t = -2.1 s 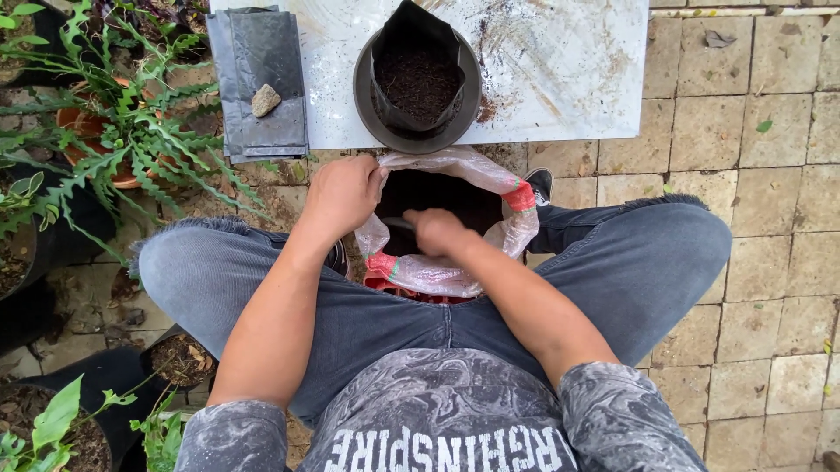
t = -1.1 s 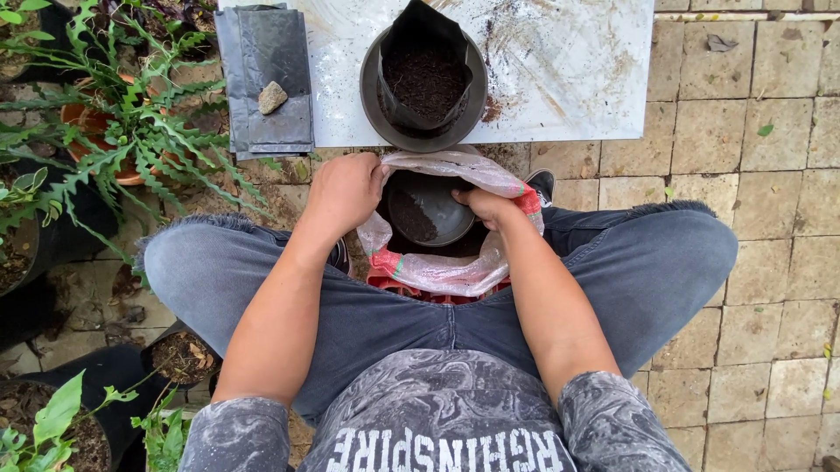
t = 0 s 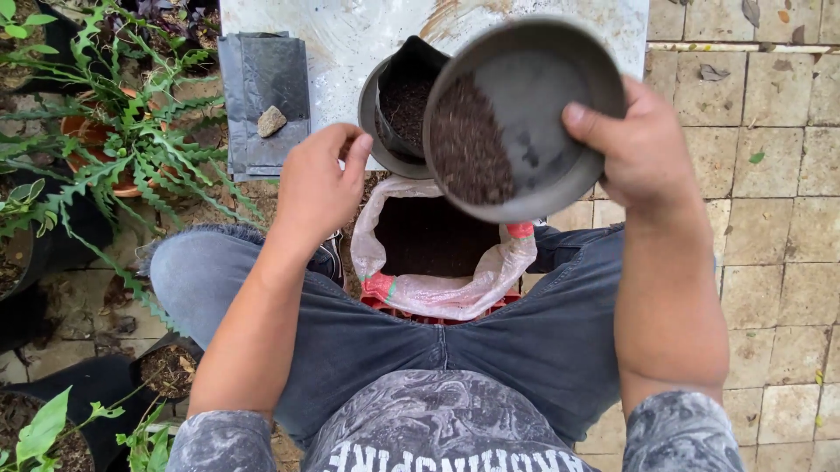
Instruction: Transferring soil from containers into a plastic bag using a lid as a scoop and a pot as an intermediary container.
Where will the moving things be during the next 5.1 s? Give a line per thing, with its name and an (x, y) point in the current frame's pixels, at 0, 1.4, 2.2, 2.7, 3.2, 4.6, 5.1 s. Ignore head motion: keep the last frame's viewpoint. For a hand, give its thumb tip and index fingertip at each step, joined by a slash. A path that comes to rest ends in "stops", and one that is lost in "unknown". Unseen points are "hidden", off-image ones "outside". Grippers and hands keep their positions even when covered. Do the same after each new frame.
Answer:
dark gray round plastic lid (saucer scoop): (525, 119) (484, 81) (457, 80) (460, 76) (455, 73) (520, 81) (534, 78)
left hand: (364, 138)/(364, 145) (391, 54)/(392, 71) (392, 53)/(393, 68) (393, 54)/(390, 69) (392, 54)/(391, 68) (386, 109)/(361, 144) (383, 112)/(364, 145)
right hand: (567, 114)/(572, 91) (525, 55)/(542, 64) (496, 66)/(496, 30) (503, 72)/(495, 44) (495, 83)/(494, 45) (505, 51)/(497, 32) (389, 192)/(415, 91)

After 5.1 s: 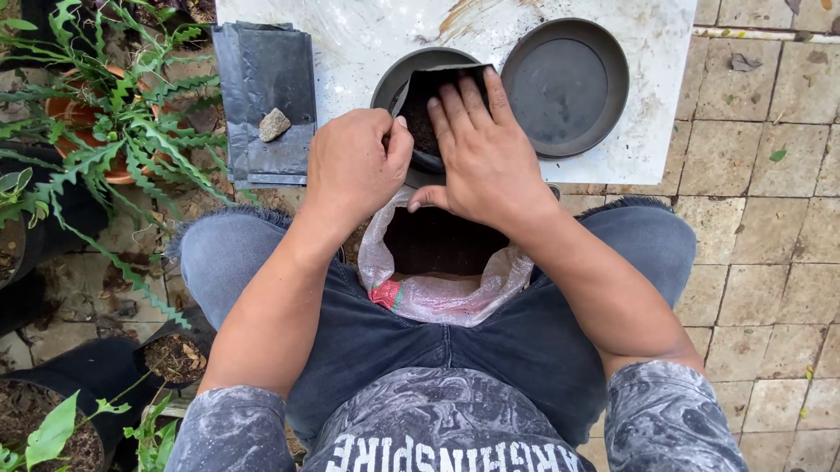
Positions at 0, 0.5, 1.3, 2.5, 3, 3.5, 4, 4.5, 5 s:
left hand: (398, 123)/(376, 159) (400, 124)/(378, 159) (402, 124)/(380, 158) (391, 129)/(369, 155) (401, 105)/(372, 145) (398, 127)/(370, 154) stops
right hand: (401, 207)/(433, 96) (428, 206)/(442, 125) (410, 196)/(431, 104) (434, 194)/(447, 112) (463, 121)/(439, 105) (491, 88)/(486, 94) (498, 89)/(491, 92) (492, 92)/(484, 99) (491, 95)/(487, 95)

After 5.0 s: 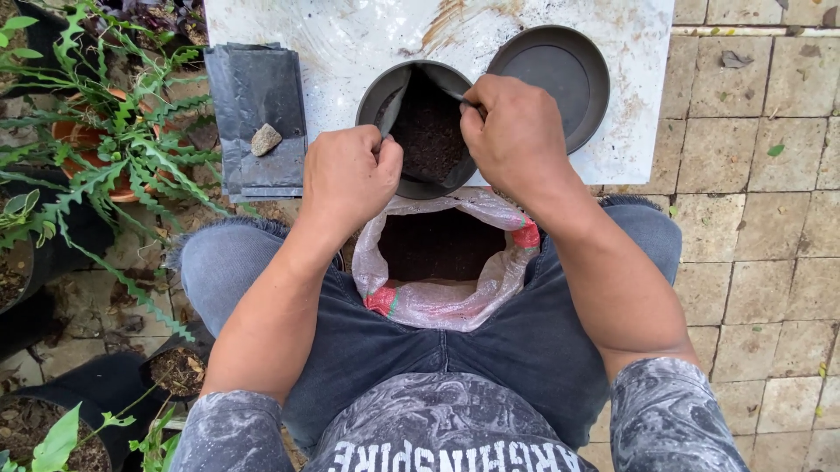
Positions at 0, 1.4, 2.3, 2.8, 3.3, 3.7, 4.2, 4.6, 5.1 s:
dark gray round plastic lid (saucer scoop): (547, 89) (547, 89) (547, 89) (547, 89) (547, 89) (540, 97) (470, 243) hidden hidden
left hand: (385, 144)/(358, 171) (382, 131)/(348, 166) (393, 120)/(356, 160) (369, 99)/(347, 137) (357, 100)/(354, 62) (352, 213)/(362, 157) (381, 231)/(365, 232) (380, 227)/(367, 237) (376, 220)/(366, 230)
right hand: (471, 105)/(468, 105) (451, 114)/(471, 96) (448, 114)/(471, 110) (445, 107)/(425, 93) (530, 78)/(565, 31) (578, 103)/(639, 75) (521, 251)/(498, 226) (436, 213)/(445, 207) (454, 235)/(455, 239)

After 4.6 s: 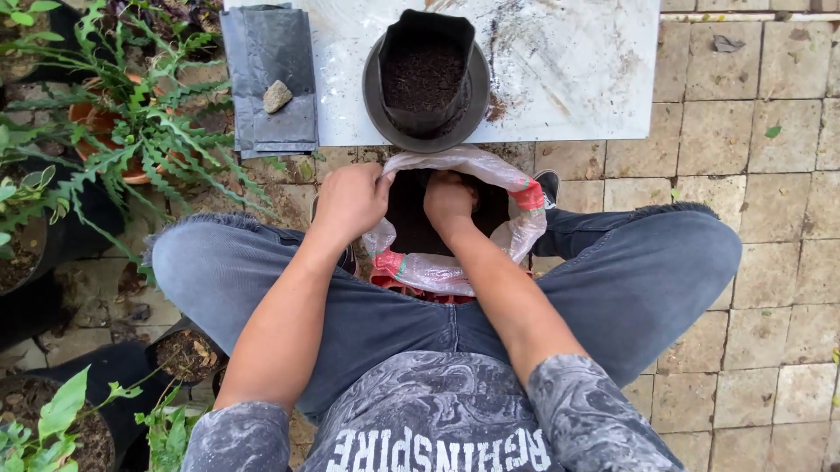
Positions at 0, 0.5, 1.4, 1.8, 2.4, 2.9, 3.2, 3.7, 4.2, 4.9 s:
dark gray round plastic lid (saucer scoop): hidden hidden hidden (418, 209) (420, 222) (422, 233) (423, 216) (404, 227) (404, 225) (421, 194)
right hand: (441, 186)/(449, 180) (459, 209)/(459, 214) (457, 179)/(457, 180) (434, 207)/(430, 206) (466, 199)/(468, 200) (438, 228)/(422, 213) (455, 214)/(448, 200) (429, 223)/(425, 216) (427, 225)/(420, 220) (452, 203)/(443, 186)

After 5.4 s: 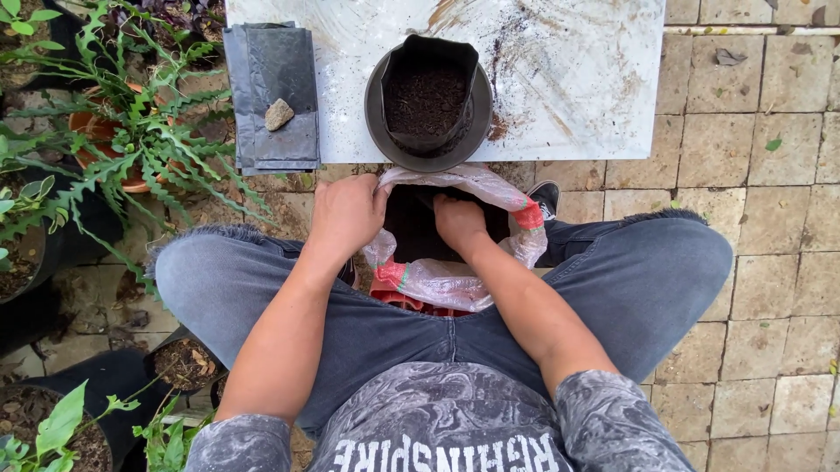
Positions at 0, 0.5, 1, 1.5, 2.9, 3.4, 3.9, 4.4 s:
dark gray round plastic lid (saucer scoop): (423, 205) (415, 207) (412, 218) (410, 228) (423, 227) (424, 227) (425, 227) (436, 226)
left hand: (386, 190)/(374, 201) (387, 188)/(375, 192) (387, 184)/(377, 188) (388, 187)/(376, 190) (498, 317)/(490, 311) (461, 284)/(478, 292) (378, 203)/(367, 206) (378, 199)/(370, 203)
right hand: (449, 209)/(445, 200) (441, 214)/(440, 209) (441, 210)/(436, 198) (435, 235)/(428, 226) (438, 213)/(439, 198) (440, 215)/(445, 207) (441, 209)/(453, 194) (453, 213)/(467, 193)

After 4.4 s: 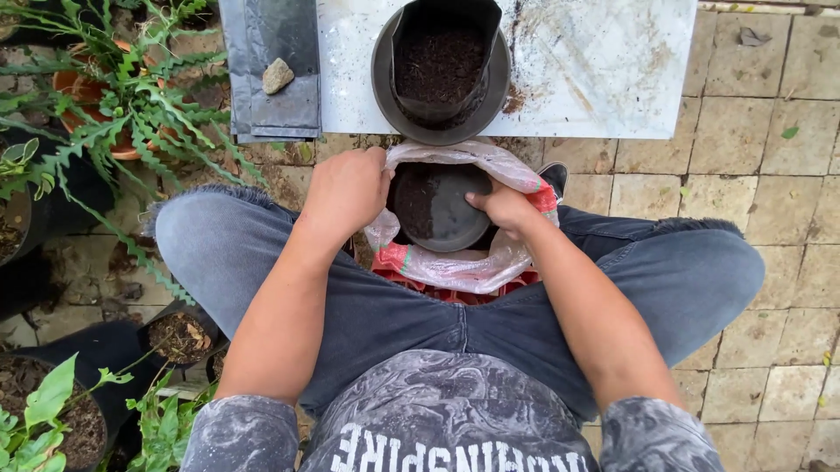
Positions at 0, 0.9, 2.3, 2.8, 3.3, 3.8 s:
dark gray round plastic lid (saucer scoop): (442, 205) (542, 5) (493, 2) outside outside outside
black plastic planting bag with soil: (442, 59) (429, 70) (429, 65) (434, 58) (436, 54) (460, 35)
left hand: (384, 173)/(374, 177) (410, 10)/(408, 29) (405, 2)/(393, 34) (406, 2)/(398, 33) (407, 4)/(395, 34) (437, 21)/(415, 26)
right hand: (460, 192)/(475, 171) outside outside outside (555, 4)/outside outside

